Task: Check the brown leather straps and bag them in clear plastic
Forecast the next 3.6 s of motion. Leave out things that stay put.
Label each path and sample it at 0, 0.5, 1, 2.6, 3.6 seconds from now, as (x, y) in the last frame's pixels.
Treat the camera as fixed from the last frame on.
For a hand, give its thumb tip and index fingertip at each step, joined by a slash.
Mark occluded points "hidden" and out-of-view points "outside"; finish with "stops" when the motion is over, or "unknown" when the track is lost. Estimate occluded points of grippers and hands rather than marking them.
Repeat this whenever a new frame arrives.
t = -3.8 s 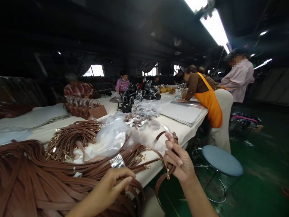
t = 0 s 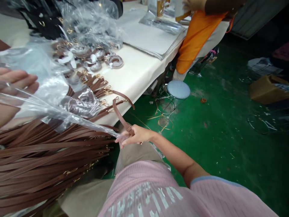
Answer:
brown leather strap: (125, 124) (126, 128) (115, 129) (112, 147) (124, 143)
long clear plastic sleeve: (68, 116) (51, 119) (99, 135) (101, 128) (82, 114)
right hand: (123, 145)/(115, 141) (121, 145)/(121, 147) (101, 151)/(108, 150) (117, 143)/(112, 147) (135, 151)/(126, 145)

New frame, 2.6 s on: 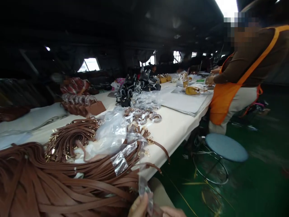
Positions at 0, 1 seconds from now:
brown leather strap: (156, 210) (172, 209)
long clear plastic sleeve: (144, 178) (136, 159)
left hand: (144, 188)/(145, 189) (144, 176)/(146, 174)
right hand: (163, 206)/(154, 212) outside/(177, 213)

